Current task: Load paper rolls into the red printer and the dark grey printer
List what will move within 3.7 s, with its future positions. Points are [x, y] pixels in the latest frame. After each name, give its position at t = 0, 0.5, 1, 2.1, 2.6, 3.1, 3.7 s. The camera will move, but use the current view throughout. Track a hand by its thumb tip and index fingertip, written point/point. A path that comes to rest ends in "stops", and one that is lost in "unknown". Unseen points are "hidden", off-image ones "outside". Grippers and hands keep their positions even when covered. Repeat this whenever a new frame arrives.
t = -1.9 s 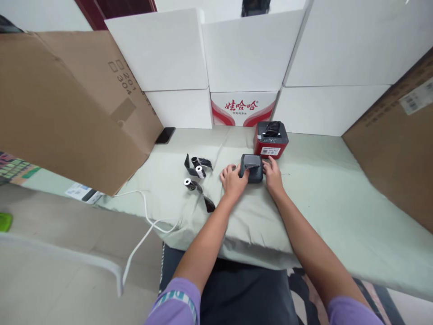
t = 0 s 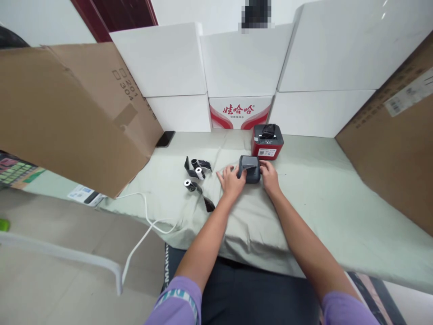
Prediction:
dark grey printer: [250, 170] [250, 170] [249, 169] [249, 169] [249, 170] [258, 180] [258, 181]
paper roll with black strip: hidden hidden hidden [236, 168] [236, 168] [236, 168] [246, 177]
right hand: [261, 166]/[258, 162] [261, 167]/[258, 161] [260, 166]/[257, 161] [259, 159]/[256, 153] [255, 160]/[255, 153] [265, 171]/[267, 157] [261, 178]/[260, 172]

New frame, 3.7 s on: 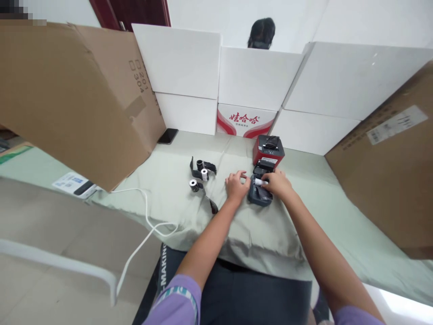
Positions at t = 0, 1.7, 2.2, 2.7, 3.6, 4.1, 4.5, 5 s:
paper roll with black strip: [260, 182] [216, 155] stops
paper roll with black strip: [194, 185] [194, 185] [194, 185] [250, 168] [261, 178] [260, 180] hidden hidden
right hand: [262, 184]/[261, 179] [215, 158]/[215, 153] [195, 169]/[195, 166] [252, 166]/[251, 163] [262, 181]/[262, 177] [269, 170]/[272, 170] [268, 182]/[271, 175] [267, 186]/[262, 174]

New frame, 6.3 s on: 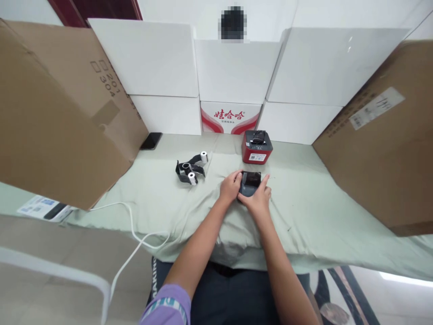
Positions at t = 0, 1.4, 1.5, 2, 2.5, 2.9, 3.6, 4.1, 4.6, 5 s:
dark grey printer: [250, 184] [282, 175] stops
red printer: [256, 147] [256, 148] [255, 148] [234, 166] [234, 173] stops
paper roll with black strip: hidden hidden hidden hidden hidden [235, 166] [236, 164] [203, 156] [174, 187] [175, 186]
left hand: [240, 173]/[244, 170] [249, 141]/[245, 139] unknown
right hand: [238, 192]/[269, 174] [271, 136]/[269, 134] [266, 138]/[262, 138] [245, 166]/[239, 163] unknown

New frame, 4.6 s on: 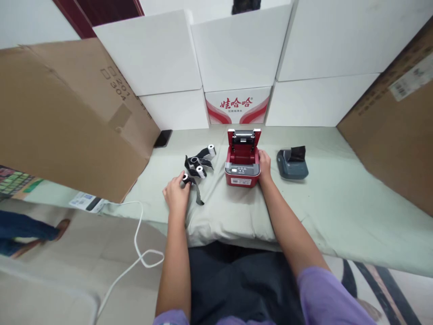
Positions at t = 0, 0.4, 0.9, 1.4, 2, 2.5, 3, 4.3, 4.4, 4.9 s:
red printer: [242, 164] [242, 164] [241, 165] [241, 165] [242, 164] [242, 165] [242, 165] [268, 131] stops
paper roll with black strip: [211, 151] [211, 151] [200, 123] [244, 158] [244, 157] [244, 163] hidden hidden hidden hidden
left hand: [188, 182]/[184, 171] [206, 150]/[205, 141] [195, 127]/[196, 125] [242, 158]/[240, 152] [242, 157]/[243, 158] [245, 174]/[248, 175] [230, 156]/[226, 146] [272, 142]/[254, 121] [273, 144]/[257, 123] [288, 185]/[280, 157]
right hand: [260, 149]/[254, 152] [260, 149]/[254, 152] [259, 149]/[253, 152] [259, 149]/[254, 152] [260, 146]/[257, 138] [261, 146]/[256, 139] [256, 157]/[255, 143] [278, 124]/[274, 130] [279, 125]/[276, 131] [302, 155]/[294, 155]

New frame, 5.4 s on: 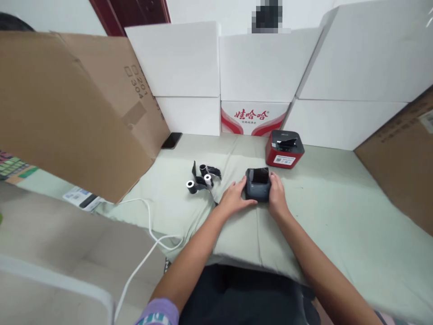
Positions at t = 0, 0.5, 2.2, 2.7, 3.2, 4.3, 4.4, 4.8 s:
paper roll with black strip: hidden hidden hidden [260, 175] [260, 174] [261, 170] [266, 163] [258, 140]
right hand: [272, 174]/[268, 171] [272, 177]/[270, 172] [274, 169]/[265, 167] [262, 178]/[261, 173] [263, 176]/[262, 172] [265, 172]/[264, 167] [267, 167]/[267, 160] [259, 147]/[257, 137]

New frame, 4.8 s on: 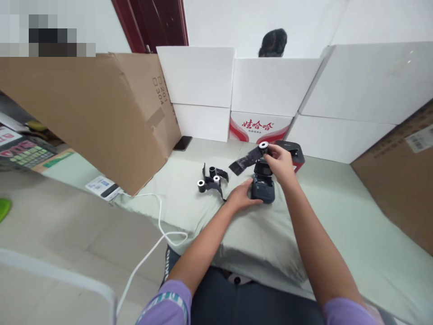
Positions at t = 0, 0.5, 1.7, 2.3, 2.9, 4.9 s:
dark grey printer: [262, 185] [262, 182] [250, 189] [263, 184] [266, 185] [322, 189]
paper roll with black strip: [263, 149] [232, 150] [228, 165] stops
paper roll with black strip: [202, 186] [202, 186] [242, 164] [264, 178] hidden hidden
left hand: [264, 203]/[255, 179] [258, 196]/[255, 184] [262, 201]/[256, 181] [257, 199]/[256, 179] [261, 199]/[258, 178] [245, 182]/[243, 168]
right hand: [264, 155]/[263, 146] [229, 153]/[230, 147] [245, 166]/[244, 158] [265, 178]/[266, 173] [272, 172]/[273, 163] [317, 181]/[353, 174]

